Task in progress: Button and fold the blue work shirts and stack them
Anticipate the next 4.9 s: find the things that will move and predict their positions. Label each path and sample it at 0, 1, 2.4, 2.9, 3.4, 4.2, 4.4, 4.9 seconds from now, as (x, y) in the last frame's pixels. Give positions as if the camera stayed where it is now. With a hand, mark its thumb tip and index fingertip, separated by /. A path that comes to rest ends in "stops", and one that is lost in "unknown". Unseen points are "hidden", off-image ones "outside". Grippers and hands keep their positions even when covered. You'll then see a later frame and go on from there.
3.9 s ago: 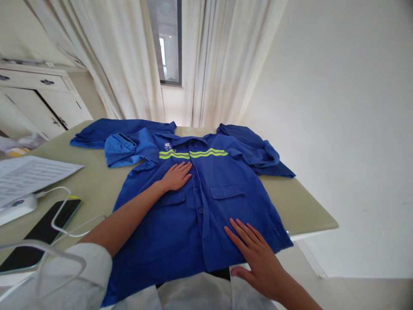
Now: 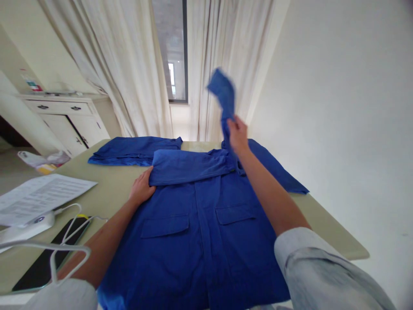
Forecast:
blue work shirt with reflective stripes: (199, 211) (199, 211) hidden (196, 191) (195, 194) (174, 213) (187, 217) (259, 155)
left hand: (153, 183)/(153, 167) (160, 170)/(154, 169) unknown
right hand: (232, 121)/(231, 115) (225, 178)/(228, 167) unknown

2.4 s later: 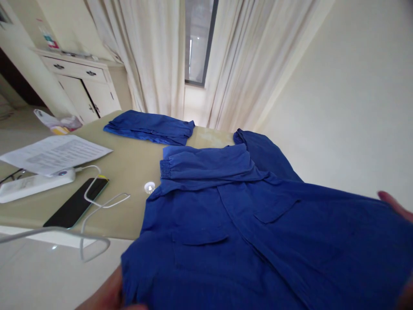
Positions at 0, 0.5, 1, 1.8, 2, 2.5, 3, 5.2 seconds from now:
blue work shirt with reflective stripes: hidden (207, 175) (205, 177) (186, 190) (200, 193) (274, 151) (280, 163) (280, 163)
blue work shirt with reflective stripes: (150, 128) (150, 128) (150, 128) (150, 128) (150, 128) (150, 128) (150, 128) (220, 193)

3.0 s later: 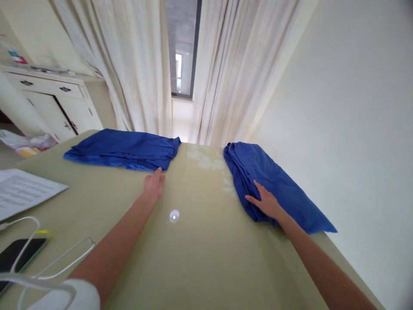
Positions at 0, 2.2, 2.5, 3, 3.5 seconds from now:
blue work shirt with reflective stripes: (124, 150) (206, 242) (197, 235) (183, 279) (191, 247)
right hand: (247, 192)/(254, 180) outside (219, 219)/(226, 205) (209, 190)/(213, 182) (251, 186)/(256, 171)

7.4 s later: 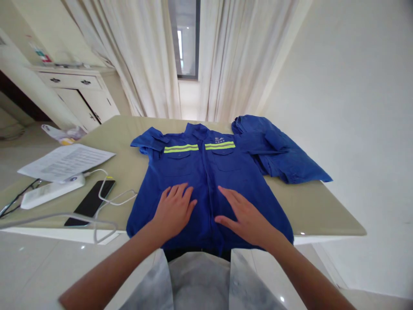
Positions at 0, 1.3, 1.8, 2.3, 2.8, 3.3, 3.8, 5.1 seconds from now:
blue work shirt with reflective stripes: (206, 183) (206, 183) (201, 174) (201, 173) (200, 169) (200, 164) (200, 168) (195, 170)
left hand: (195, 199)/(195, 188) (199, 208)/(199, 190) (207, 179)/(220, 178) (197, 148)/(200, 144) (197, 145)/(198, 144) (197, 145)/(198, 138) (196, 147)/(203, 141) (204, 146)/(203, 141)
right hand: (220, 219)/(221, 187) (214, 193)/(213, 191) (215, 191)/(212, 170) (228, 175)/(223, 168) (202, 145)/(202, 140) (200, 140)/(199, 142) (203, 144)/(201, 145) (204, 160)/(206, 158)

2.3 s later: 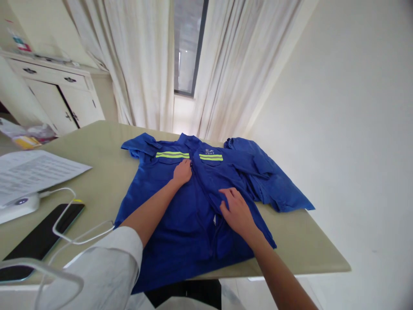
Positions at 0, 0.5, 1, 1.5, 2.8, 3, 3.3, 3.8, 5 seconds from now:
blue work shirt with reflective stripes: (197, 202) (193, 194) (194, 188) (193, 192) (189, 196) (189, 194) (188, 192) (189, 191) (188, 185)
left hand: (190, 167)/(193, 162) (189, 163)/(191, 162) (189, 163)/(191, 156) (188, 165)/(195, 159) (196, 164)/(196, 159) stops
right hand: (223, 202)/(217, 193) (194, 163)/(195, 158) (193, 158)/(191, 160) (196, 162)/(193, 163) (196, 181)/(198, 179) (197, 179)/(198, 176) (198, 180)/(198, 178) (199, 182)/(200, 182) (202, 199)/(205, 199)

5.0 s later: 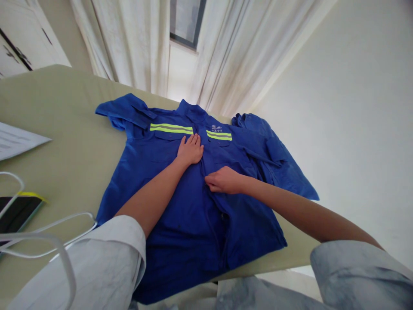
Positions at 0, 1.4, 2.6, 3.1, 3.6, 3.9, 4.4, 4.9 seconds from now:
blue work shirt with reflective stripes: (199, 181) (204, 183) (213, 190) stops
left hand: (202, 145)/(200, 136) (205, 158)/(201, 147) (208, 273)/(213, 267) (206, 272)/(209, 266) (207, 272)/(212, 264) (205, 273)/(210, 265) (208, 279)/(212, 270) (208, 282)/(212, 274)
right hand: (208, 187)/(210, 187) (225, 279)/(226, 278) (231, 269)/(224, 266) (223, 277)/(218, 266) (227, 275)/(218, 269) (223, 276)/(217, 270) (225, 278)/(217, 275) (222, 277)/(217, 272)

